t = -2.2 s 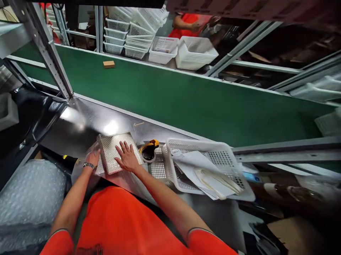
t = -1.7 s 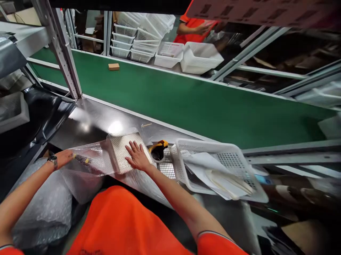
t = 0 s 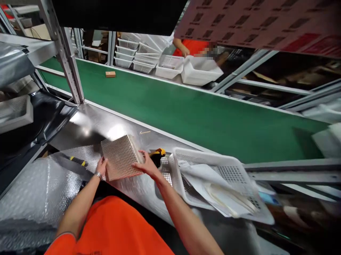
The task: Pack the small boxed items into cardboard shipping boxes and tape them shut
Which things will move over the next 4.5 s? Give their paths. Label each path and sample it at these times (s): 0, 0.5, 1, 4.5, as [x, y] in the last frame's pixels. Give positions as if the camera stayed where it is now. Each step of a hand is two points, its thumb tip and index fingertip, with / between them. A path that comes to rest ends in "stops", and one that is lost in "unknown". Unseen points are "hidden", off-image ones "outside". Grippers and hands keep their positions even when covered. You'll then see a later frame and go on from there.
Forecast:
small flat cardboard box: [121, 157] [124, 156] [109, 164] [122, 163]
clear bubble wrap sheet: [91, 159] [82, 171] [76, 172] [130, 182]
left hand: [113, 158]/[110, 155] [110, 173]/[110, 164] [47, 190]/[42, 188] [113, 158]/[109, 147]
right hand: [133, 163]/[137, 151] [120, 171]/[125, 156] [97, 171]/[95, 167] [127, 195]/[125, 196]

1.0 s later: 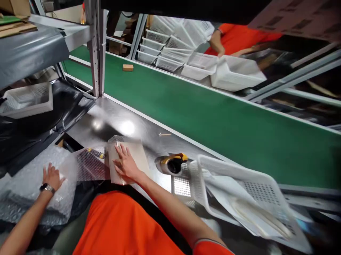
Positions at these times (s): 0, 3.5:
small flat cardboard box: [128, 161] [139, 162]
clear bubble wrap sheet: [93, 164] [148, 183]
left hand: [63, 177]/[58, 173] [131, 156]/[128, 144]
right hand: [115, 167]/[112, 162] [144, 194]/[140, 195]

